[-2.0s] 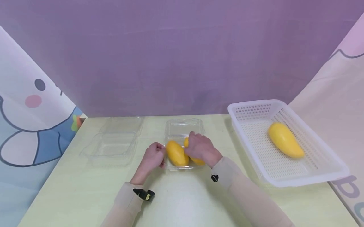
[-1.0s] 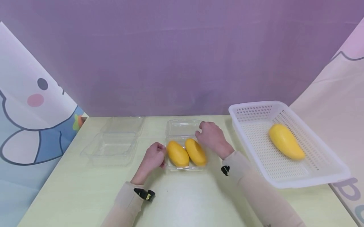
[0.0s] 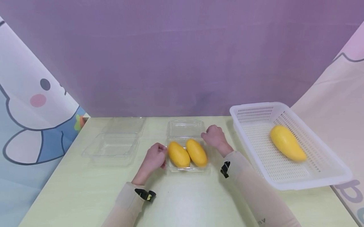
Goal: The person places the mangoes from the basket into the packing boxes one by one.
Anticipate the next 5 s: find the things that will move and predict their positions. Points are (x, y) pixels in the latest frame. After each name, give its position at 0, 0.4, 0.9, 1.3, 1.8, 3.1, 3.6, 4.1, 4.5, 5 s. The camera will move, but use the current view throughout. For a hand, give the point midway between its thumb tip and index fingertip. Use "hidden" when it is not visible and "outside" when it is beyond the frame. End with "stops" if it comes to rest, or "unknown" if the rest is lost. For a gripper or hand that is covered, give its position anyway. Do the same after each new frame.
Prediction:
right hand: (205, 136) (204, 132) (205, 130) (205, 126) (205, 121) (209, 115) (211, 125) (212, 141) (212, 150) (209, 156)

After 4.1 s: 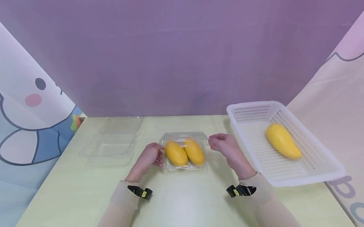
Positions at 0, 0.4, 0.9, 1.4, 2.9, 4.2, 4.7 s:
small yellow mango: (194, 152) (194, 152) (194, 152) (194, 152) (194, 152) (195, 144) (196, 144)
small yellow mango: (176, 153) (176, 153) (176, 153) (176, 153) (176, 153) (178, 146) (178, 146)
right hand: (209, 139) (209, 148) (207, 155) (206, 155) (206, 162) (205, 155) (208, 151)

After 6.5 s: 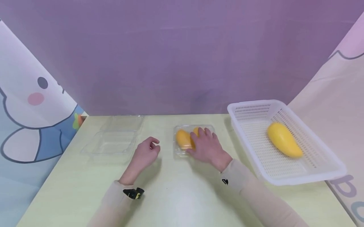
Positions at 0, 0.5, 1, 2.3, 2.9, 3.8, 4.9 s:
small yellow mango: (201, 138) (204, 135) (205, 133) (208, 131) stops
small yellow mango: (185, 140) (188, 136) (190, 135) (192, 132) stops
clear plastic clamshell box: (195, 140) (197, 137) (199, 135) (201, 133) stops
clear plastic clamshell box: (115, 141) (115, 141) (115, 141) (115, 141) (116, 141) (118, 142) (130, 143)
left hand: (157, 145) (148, 141) (128, 137) (90, 135) (88, 137) (91, 144) (104, 144)
right hand: (187, 143) (192, 140) (193, 138) (196, 134) (196, 134) (198, 133) (212, 126)

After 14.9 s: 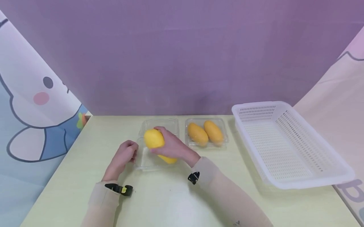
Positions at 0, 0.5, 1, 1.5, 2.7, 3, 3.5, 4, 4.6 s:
large yellow mango: (159, 146) (157, 150) (157, 153) (156, 154) (153, 155) stops
right hand: (151, 139) (147, 146) (146, 147) (146, 149) (170, 134) (169, 141) (169, 135) (171, 127) (173, 122)

